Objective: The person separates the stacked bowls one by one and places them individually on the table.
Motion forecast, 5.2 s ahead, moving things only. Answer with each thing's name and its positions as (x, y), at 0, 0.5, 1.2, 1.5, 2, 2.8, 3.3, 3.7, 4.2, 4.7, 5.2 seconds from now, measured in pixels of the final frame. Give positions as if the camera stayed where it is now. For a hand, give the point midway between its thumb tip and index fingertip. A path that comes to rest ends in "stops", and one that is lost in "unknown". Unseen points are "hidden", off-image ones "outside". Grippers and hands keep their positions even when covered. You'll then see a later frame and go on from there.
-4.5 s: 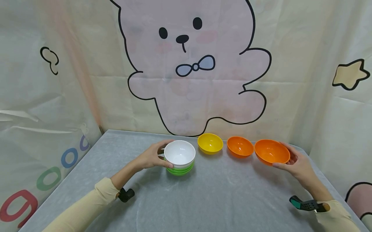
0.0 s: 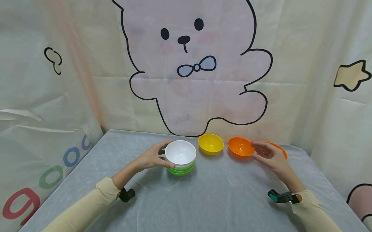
white bowl: (181, 154) (181, 154) (181, 154) (181, 154) (181, 154) (181, 154) (181, 154) (181, 154) (181, 153) (182, 150) (187, 145)
left hand: (178, 153) (177, 154) (176, 160) stops
right hand: (256, 151) (239, 146) (217, 143) (209, 143) (202, 146) (192, 151) (186, 152) (186, 152) (186, 152) (188, 149) (193, 145)

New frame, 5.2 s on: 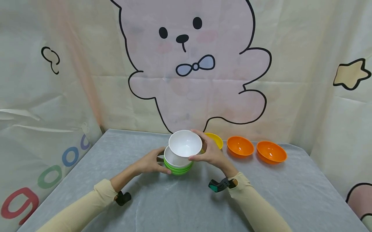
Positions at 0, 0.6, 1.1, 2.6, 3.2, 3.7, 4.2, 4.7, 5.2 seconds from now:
white bowl: (185, 144) (198, 145) (207, 148) (243, 157) (262, 160) (276, 162) (293, 163) (313, 162) (312, 160)
right hand: (191, 144) (204, 145) (213, 147) (251, 157) (269, 161) (284, 163) (303, 163) (321, 163) (322, 161)

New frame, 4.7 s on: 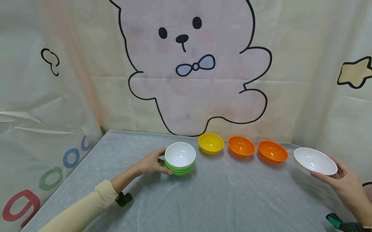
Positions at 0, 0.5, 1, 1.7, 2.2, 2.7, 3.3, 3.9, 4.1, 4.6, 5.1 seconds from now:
white bowl: (314, 162) (314, 158) (308, 153) (309, 161) (308, 158) stops
right hand: (322, 162) (323, 160) (317, 156) (314, 158) (321, 160) (324, 160) (322, 158) (288, 153) (274, 150) (245, 147) (222, 146)

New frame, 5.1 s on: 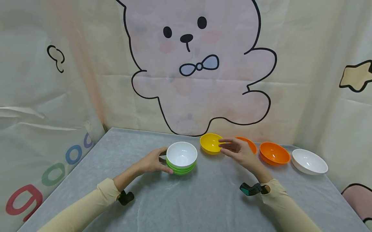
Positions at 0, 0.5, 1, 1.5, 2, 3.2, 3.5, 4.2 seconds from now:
white bowl: (182, 155) (182, 155) (182, 155) (182, 155) (182, 155) (185, 147) (186, 147) (197, 149)
right hand: (223, 147) (211, 149) (200, 152) (190, 153) (187, 154) (190, 146) (192, 147) (203, 148)

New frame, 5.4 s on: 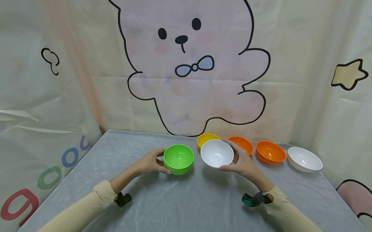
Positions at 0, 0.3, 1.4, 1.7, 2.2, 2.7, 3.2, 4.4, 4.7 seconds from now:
white bowl: (217, 154) (223, 156) (251, 164) (261, 167) (280, 174) (301, 182) (317, 187) (323, 190) (323, 190)
right hand: (224, 153) (229, 156) (259, 163) (269, 168) (289, 173) (309, 182) (326, 188) (335, 186) (336, 181)

